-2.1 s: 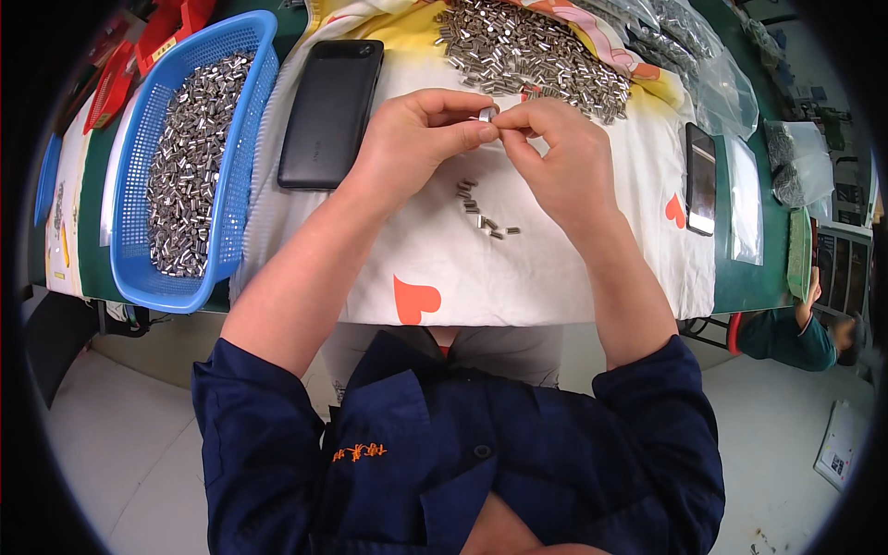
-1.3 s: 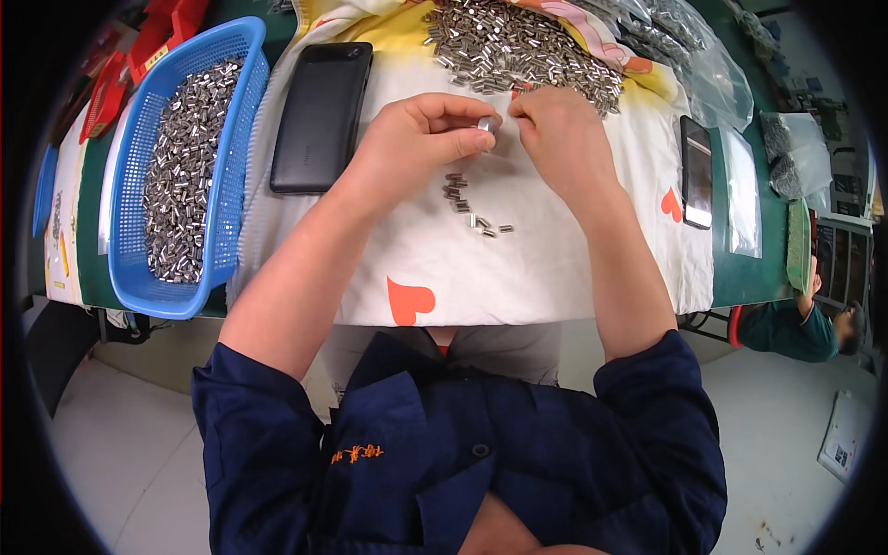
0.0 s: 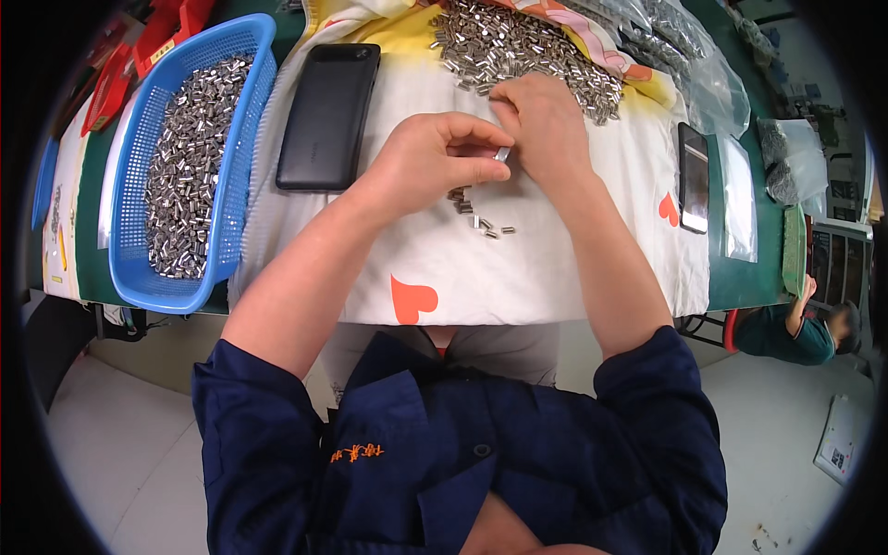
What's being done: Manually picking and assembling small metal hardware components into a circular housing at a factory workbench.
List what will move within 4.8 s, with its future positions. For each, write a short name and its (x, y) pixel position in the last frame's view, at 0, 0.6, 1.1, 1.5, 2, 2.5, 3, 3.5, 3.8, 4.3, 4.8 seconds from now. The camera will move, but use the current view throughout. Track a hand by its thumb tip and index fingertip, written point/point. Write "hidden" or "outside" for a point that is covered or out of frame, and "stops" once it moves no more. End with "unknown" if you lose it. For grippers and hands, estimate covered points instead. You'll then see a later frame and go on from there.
round silver metal ring housing: (502, 154) (486, 116) (500, 155) (497, 133) (488, 119) (502, 150) (492, 128) (486, 118) (488, 128) (493, 126) (488, 120)
left hand: (500, 170)/(505, 146) (484, 128)/(485, 109) (497, 166)/(501, 141) (494, 145)/(501, 120) (486, 130)/(488, 110) (500, 160)/(503, 138) (488, 134)/(492, 114) (484, 129)/(486, 110) (487, 140)/(488, 118) (489, 131)/(495, 111) (487, 130)/(489, 110)
right hand: (501, 104)/(498, 97) (503, 131)/(502, 122) (547, 113)/(544, 106) (534, 114)/(532, 108) (507, 130)/(502, 122) (549, 128)/(551, 119) (536, 111)/(534, 106) (506, 131)/(503, 123) (508, 139)/(506, 127) (548, 120)/(544, 110) (511, 133)/(506, 124)

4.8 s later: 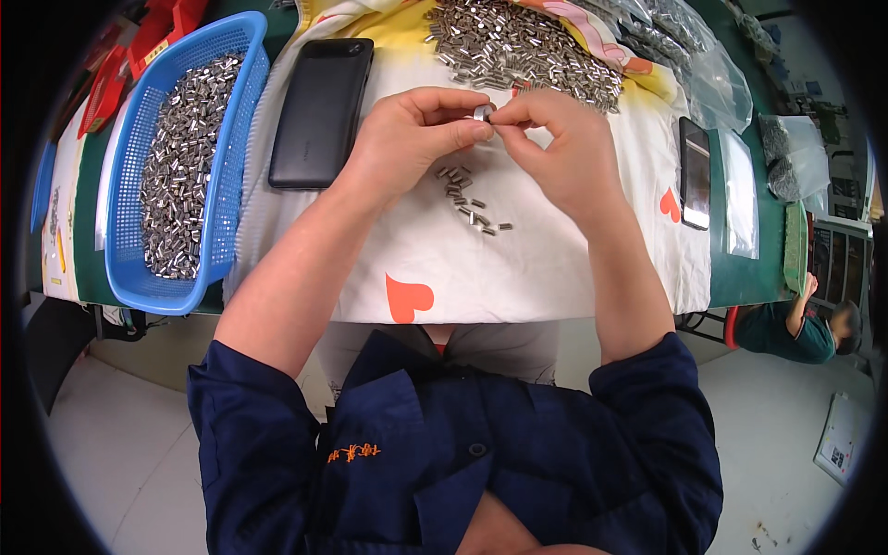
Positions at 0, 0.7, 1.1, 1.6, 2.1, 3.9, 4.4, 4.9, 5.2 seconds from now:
round silver metal ring housing: (483, 114) (505, 161) (487, 116) (481, 111) (500, 146) (494, 126) (484, 110) stops
left hand: (481, 125)/(484, 104) (502, 178)/(507, 152) (485, 125)/(488, 103) (482, 124)/(481, 102) (498, 161)/(501, 137) (494, 144)/(495, 124) (482, 119)/(485, 101) (478, 121)/(481, 103) (480, 126)/(481, 105)
right hand: (506, 127)/(501, 118) (540, 94)/(535, 85) (525, 101)/(523, 100) (503, 125)/(502, 117) (516, 98)/(515, 90) (512, 92)/(512, 82) (507, 121)/(506, 117) (507, 122)/(508, 117) (504, 128)/(509, 125)

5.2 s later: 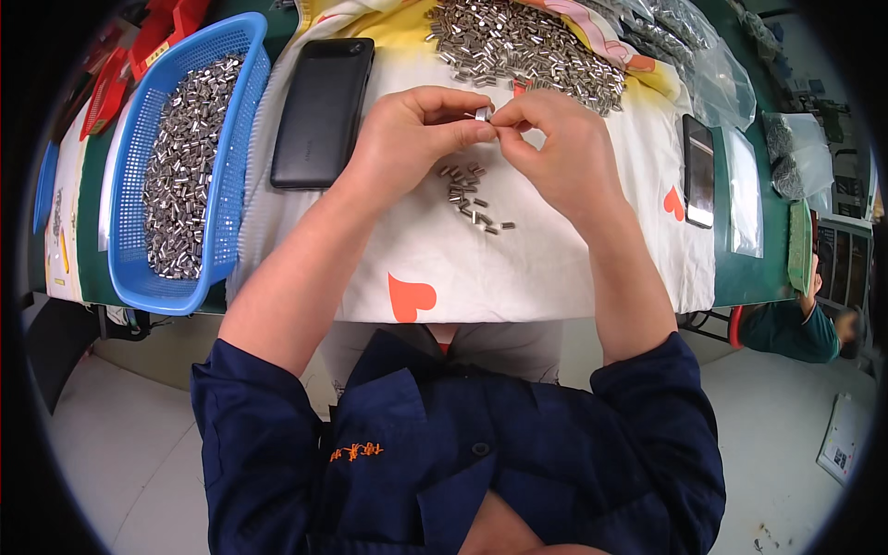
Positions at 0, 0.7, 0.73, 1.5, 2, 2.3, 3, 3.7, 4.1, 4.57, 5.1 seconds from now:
round silver metal ring housing: (483, 115) (480, 120) (481, 121) (477, 111) (479, 115) (477, 118) (499, 163) (484, 110) (482, 114) (505, 150) (486, 112)
left hand: (482, 126)/(483, 104) (480, 132)/(482, 105) (481, 134)/(484, 107) (466, 109)/(472, 89) (477, 126)/(481, 97) (478, 133)/(480, 107) (497, 178)/(503, 151) (480, 120)/(484, 97) (484, 130)/(485, 105) (499, 170)/(504, 143) (481, 125)/(486, 99)
right hand: (506, 127)/(511, 124) (503, 127)/(505, 120) (505, 128)/(506, 120) (493, 97)/(494, 89) (506, 127)/(504, 121) (503, 129)/(505, 127) (517, 98)/(518, 90) (510, 118)/(505, 112) (511, 127)/(508, 118) (476, 75)/(473, 72) (516, 111)/(515, 106)

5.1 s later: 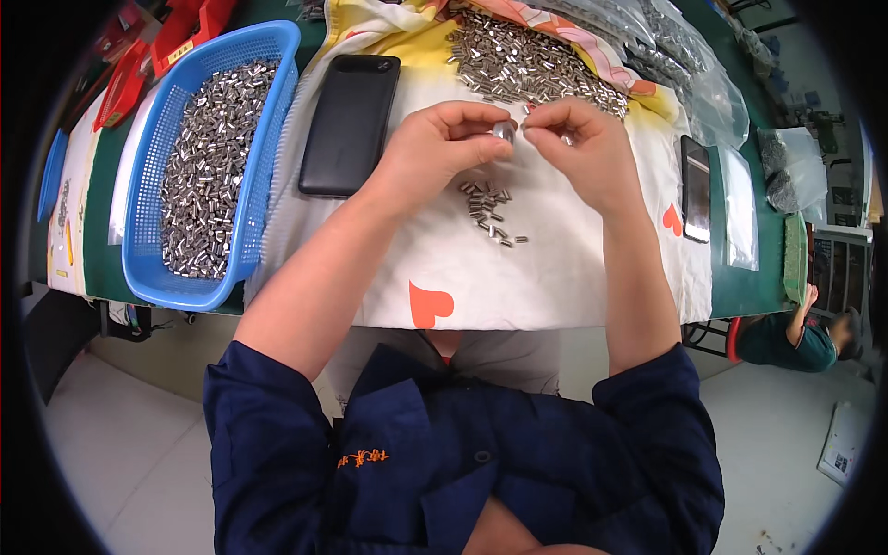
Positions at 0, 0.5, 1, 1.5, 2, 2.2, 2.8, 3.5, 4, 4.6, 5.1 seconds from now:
round silver metal ring housing: (504, 132) (499, 136) (512, 157) (500, 128) (501, 134) (499, 134) (509, 143) (508, 134) (501, 133) (521, 175) (505, 131)
small silver metal sleeve: (523, 126) (505, 140) hidden hidden hidden hidden hidden hidden hidden hidden hidden
small silver metal sleeve: hidden hidden hidden (521, 128) (509, 141) (506, 140) hidden hidden hidden hidden hidden
small silver metal sleeve: hidden hidden hidden hidden hidden hidden hidden hidden hidden (488, 93) (520, 126)
left hand: (499, 143)/(503, 119) (500, 149)/(501, 126) (507, 173)/(514, 149) (497, 137)/(498, 114) (501, 145)/(502, 126) (501, 144)/(500, 125) (510, 157)/(510, 132) (504, 149)/(508, 124) (501, 147)/(500, 125) (516, 194)/(520, 170) (500, 138)/(503, 114)
right hand: (531, 132)/(530, 127) (524, 147)/(524, 138) (520, 97)/(518, 92) (527, 134)/(527, 126) (525, 145)/(526, 140) (521, 148)/(523, 144) (527, 149)/(523, 141) (536, 121)/(535, 115) (522, 144)/(523, 137) (505, 95)/(503, 90) (535, 130)/(529, 126)

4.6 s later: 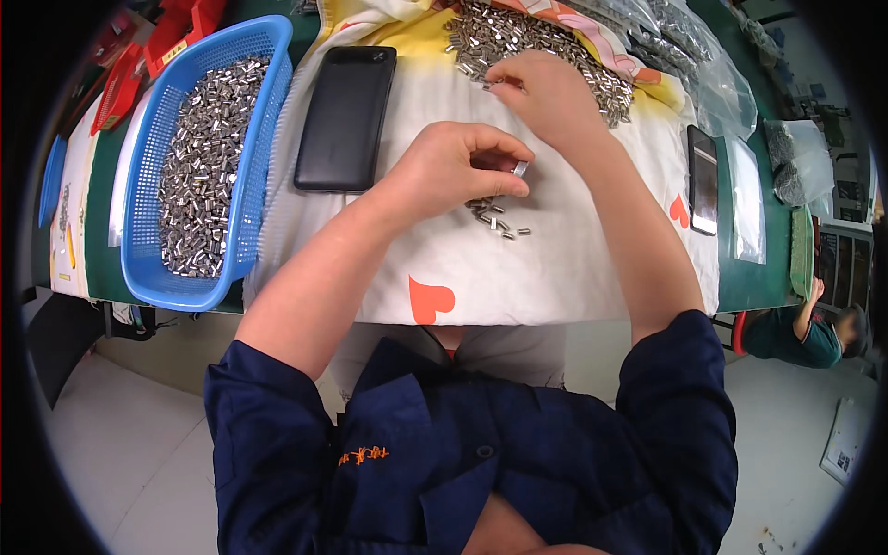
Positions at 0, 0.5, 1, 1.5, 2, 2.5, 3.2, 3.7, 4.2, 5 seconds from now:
round silver metal ring housing: (522, 168) (504, 123) (498, 124) (522, 160) (506, 129) (503, 130) (512, 142) (472, 143) (473, 140) (517, 182)
small silver metal sleeve: (487, 85) (520, 118) hidden hidden hidden hidden hidden hidden hidden hidden
left hand: (517, 187)/(521, 163) (500, 130)/(502, 106) (498, 136)/(500, 114) (523, 170)/(523, 148) (507, 147)/(513, 120) (502, 138)/(505, 113) (509, 154)/(510, 130) (465, 152)/(476, 123) (466, 149)/(477, 119) (513, 195)/(523, 171)
right hand: (504, 86)/(502, 80) (535, 122)/(529, 118) (519, 137)/(518, 127) (534, 110)/(532, 100) (514, 103)/(516, 95) (527, 145)/(530, 138) (527, 146)/(531, 135) outside unknown

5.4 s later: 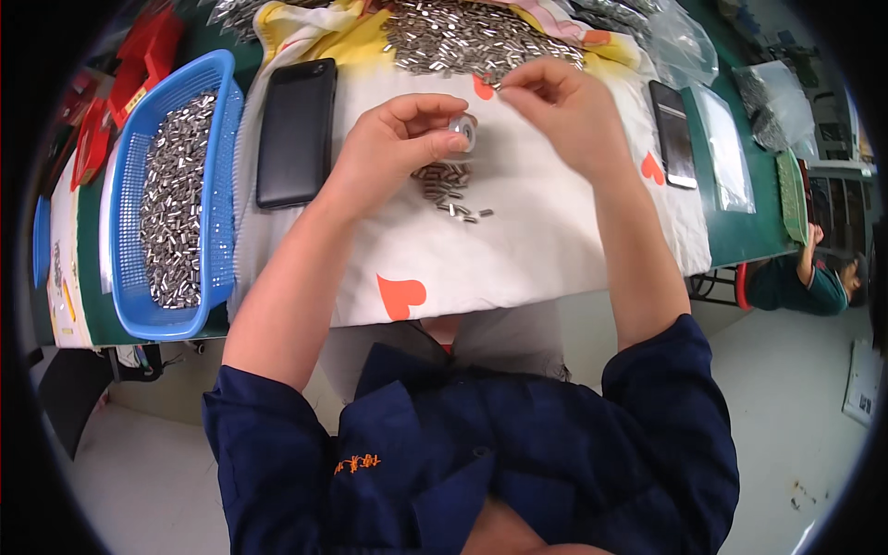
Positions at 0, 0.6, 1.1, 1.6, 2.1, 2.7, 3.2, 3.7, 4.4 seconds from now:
round silver metal ring housing: (463, 132) (455, 126) (469, 144) (465, 138) (461, 127) (472, 148) (460, 131) (458, 124) (463, 134)
left hand: (458, 142)/(462, 112) (454, 140)/(457, 110) (470, 159)/(470, 135) (466, 152)/(467, 129) (458, 140)/(460, 115) (470, 162)/(473, 137) (460, 140)/(463, 117) (459, 136)/(460, 113) (467, 149)/(467, 123)
right hand: (515, 92)/(515, 86) (477, 133)/(476, 128) (522, 99)/(519, 90) (525, 115)/(525, 103) (482, 138)/(476, 130) (518, 109)/(517, 98) (525, 106)/(523, 103) (481, 131)/(478, 122) (515, 99)/(520, 91)

